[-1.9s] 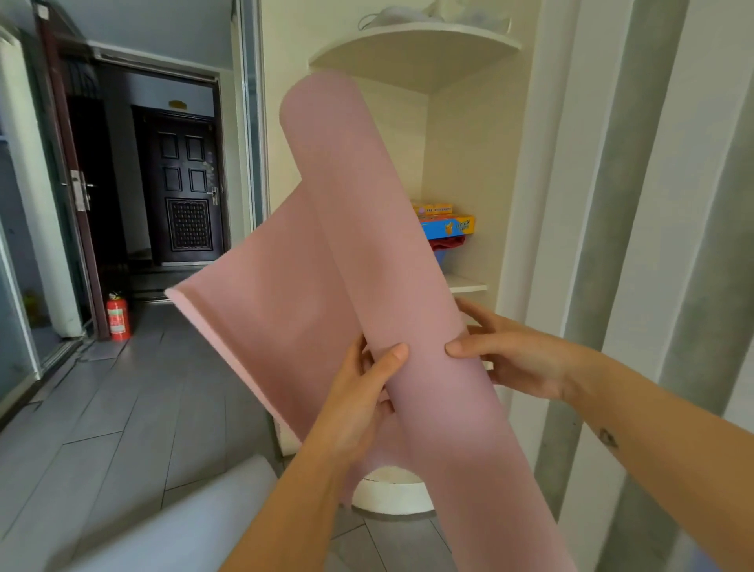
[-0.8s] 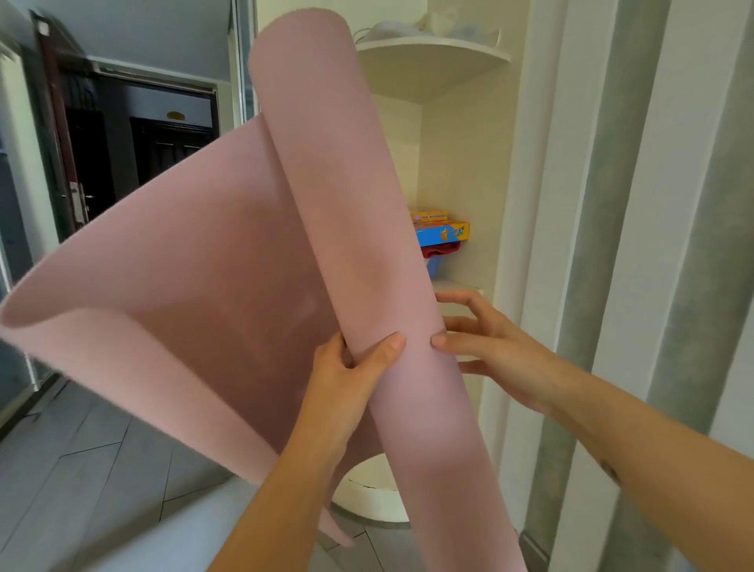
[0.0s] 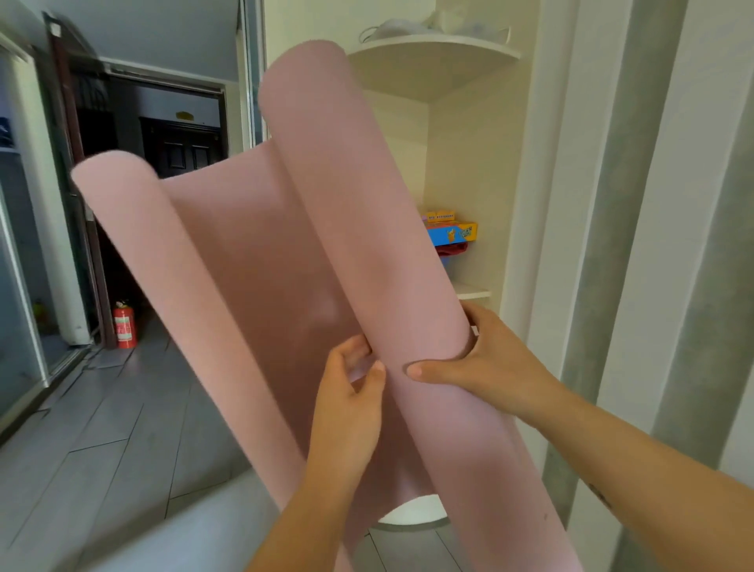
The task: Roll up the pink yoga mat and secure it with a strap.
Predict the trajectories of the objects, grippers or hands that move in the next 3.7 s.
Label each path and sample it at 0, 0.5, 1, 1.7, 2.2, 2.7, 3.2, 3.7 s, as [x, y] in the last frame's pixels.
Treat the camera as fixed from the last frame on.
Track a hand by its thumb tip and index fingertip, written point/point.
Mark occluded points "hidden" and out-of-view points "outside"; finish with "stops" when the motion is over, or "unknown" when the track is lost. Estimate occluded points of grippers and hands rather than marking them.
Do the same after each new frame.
pink yoga mat: [406, 313] [393, 288] [418, 298] [418, 321] [438, 306] [448, 296] [458, 296] [472, 321]
left hand: [380, 356]/[373, 331] [396, 337]/[387, 322] [384, 323]/[375, 314] [436, 356]/[392, 308] [425, 362]/[400, 308] [404, 359]/[401, 317] [417, 336]/[404, 301] [405, 338]/[413, 309]
right hand: [402, 368]/[428, 304] [449, 377]/[427, 309] [433, 363]/[449, 294] [462, 361]/[455, 308] [473, 390]/[464, 321] [502, 353]/[489, 307] [516, 363]/[500, 339] [498, 395]/[498, 326]

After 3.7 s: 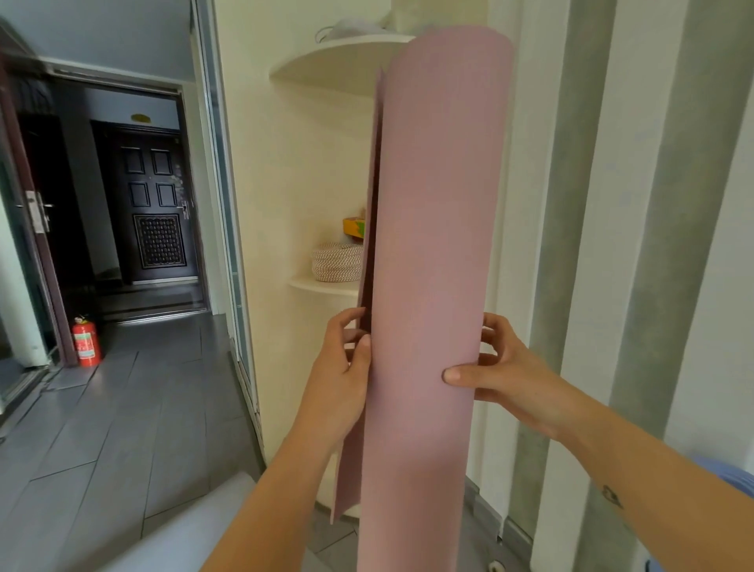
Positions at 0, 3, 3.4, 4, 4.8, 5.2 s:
pink yoga mat: [426, 313] outside outside outside outside outside
left hand: [365, 333]/[372, 305] outside outside outside outside outside
right hand: [450, 380]/[453, 316] outside unknown

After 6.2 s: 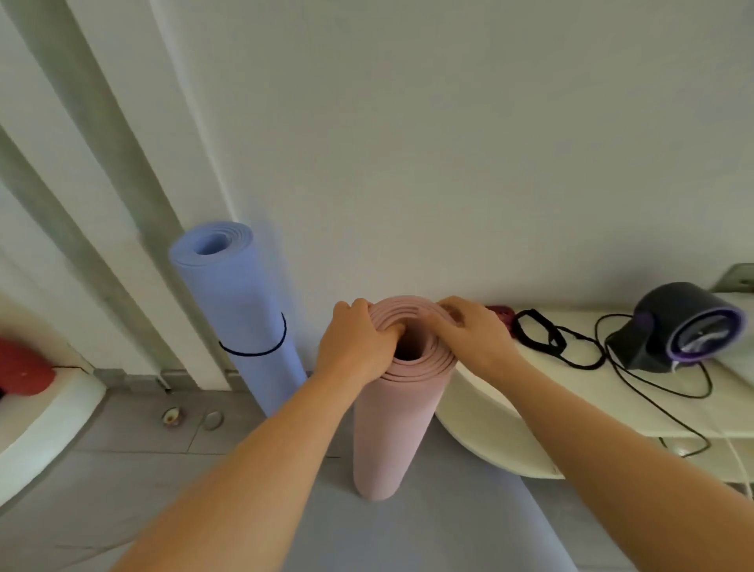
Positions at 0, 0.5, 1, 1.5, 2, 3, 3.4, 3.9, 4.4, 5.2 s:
pink yoga mat: [398, 407] [451, 360] [442, 356] [416, 373] [235, 482] [201, 498] [226, 455] [233, 464] [214, 480] [220, 460]
black elastic strap: [537, 331] [537, 331] [542, 329] [491, 315] [280, 380] [221, 419] [239, 374] [215, 377] [177, 481] [251, 459]
left hand: [404, 320]/[378, 317] [480, 274]/[453, 267] [463, 267]/[438, 261] [425, 284]/[405, 281] [238, 404]/[275, 376] [192, 417]/[203, 430] [135, 364]/[177, 368] [182, 328]/[186, 337] [94, 410]/[123, 368] [205, 466]/[215, 415]
right hand: [422, 308]/[427, 315] [520, 358]/[515, 346] [539, 354]/[541, 344] [520, 311]/[493, 290] [249, 392]/[283, 349] [195, 471]/[185, 430] [219, 433]/[240, 378] [231, 436]/[225, 377] [224, 459]/[215, 419] [237, 442]/[227, 394]

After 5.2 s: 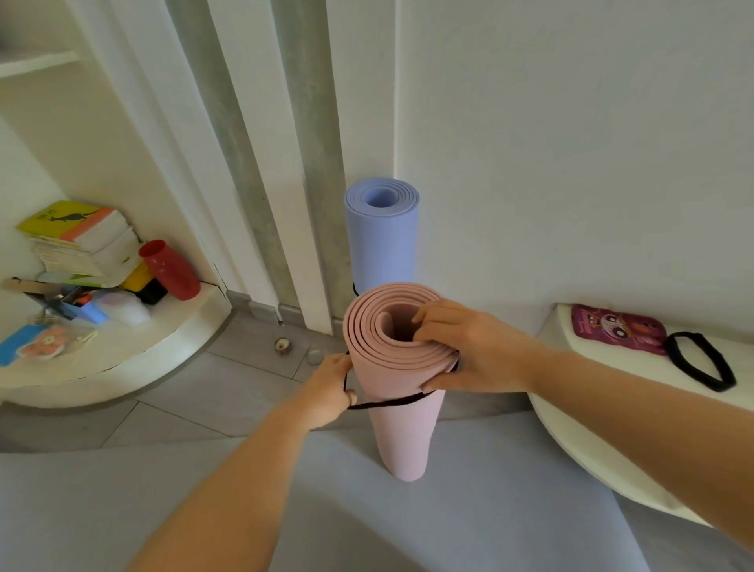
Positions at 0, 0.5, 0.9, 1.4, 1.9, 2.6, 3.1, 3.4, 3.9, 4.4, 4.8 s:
pink yoga mat: [403, 395] [401, 388] [405, 380] [404, 376] [408, 375] [407, 362] [412, 362] [415, 364] [403, 355] [407, 359] [431, 361]
black elastic strap: [398, 401] [398, 392] [403, 380] [414, 358] [418, 375] [412, 379] [424, 376] [418, 409] [407, 386] [413, 388] [413, 388]
left hand: [355, 394]/[363, 353] [370, 391]/[380, 344] [362, 292]/[359, 268] [421, 325]/[395, 306] [427, 332]/[399, 315] [425, 315]/[398, 303] [437, 307]/[406, 297] [438, 310]/[408, 301] [416, 297]/[389, 289] [423, 307]/[395, 296] [400, 270]/[399, 254]
right hand: [420, 383]/[411, 338] [418, 369]/[409, 325] [416, 357]/[408, 309] [438, 317]/[433, 325] [451, 348]/[454, 358] [437, 362]/[432, 376] [436, 381]/[435, 385] [434, 423]/[436, 431] [431, 352]/[427, 355] [448, 336]/[442, 334] [437, 322]/[441, 279]

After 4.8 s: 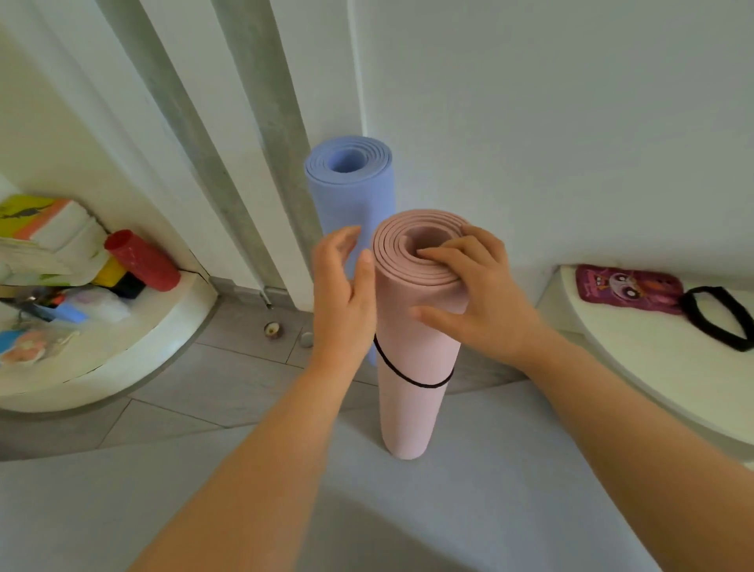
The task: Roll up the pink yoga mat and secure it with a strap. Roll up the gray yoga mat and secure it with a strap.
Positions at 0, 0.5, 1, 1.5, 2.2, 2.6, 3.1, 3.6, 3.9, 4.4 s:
pink yoga mat: [416, 348] [425, 355] [413, 362] [434, 360] [437, 277] [430, 271] [434, 278] stops
black elastic strap: [417, 382] [420, 394] [432, 302] stops
left hand: [364, 249]/[363, 230] [381, 338]/[387, 352] [357, 363]/[364, 362] [423, 330]/[433, 273] [367, 229]/[357, 167] [373, 232]/[361, 171] [351, 247]/[346, 197] [335, 416]/[349, 400] [497, 501]/[510, 488] outside
right hand: [412, 309]/[417, 255] [426, 319]/[439, 279] [413, 339]/[419, 292] [464, 326]/[441, 282] [457, 240]/[449, 199] [456, 238]/[447, 186] [422, 249]/[409, 223] [379, 437]/[375, 432] [564, 538]/[558, 539] outside

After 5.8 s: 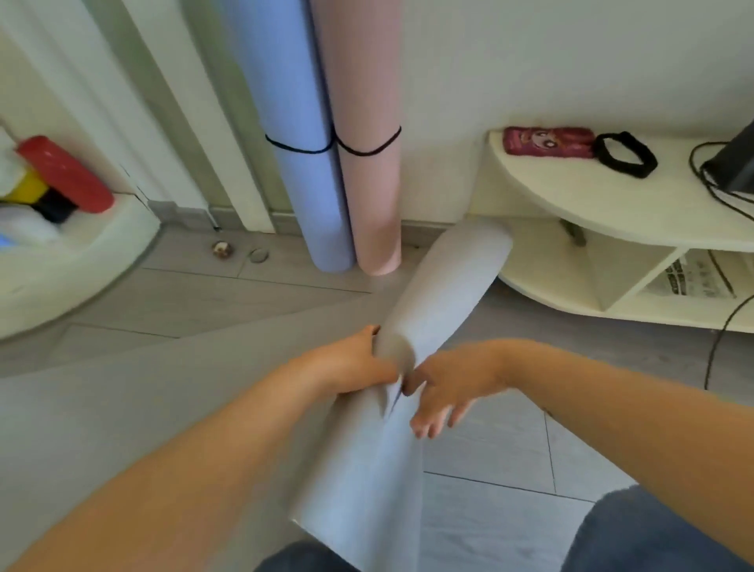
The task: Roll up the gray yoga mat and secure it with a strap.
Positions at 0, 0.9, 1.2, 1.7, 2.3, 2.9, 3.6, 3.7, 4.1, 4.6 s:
gray yoga mat: [359, 413] [231, 395] [248, 403] [172, 214] [101, 251] outside outside outside outside outside
left hand: [404, 382]/[391, 341] [259, 349]/[271, 327] [226, 342]/[220, 300] outside outside unknown
right hand: [411, 422]/[405, 408] [330, 279]/[312, 267] [291, 275]/[286, 258] outside [26, 98]/outside unknown

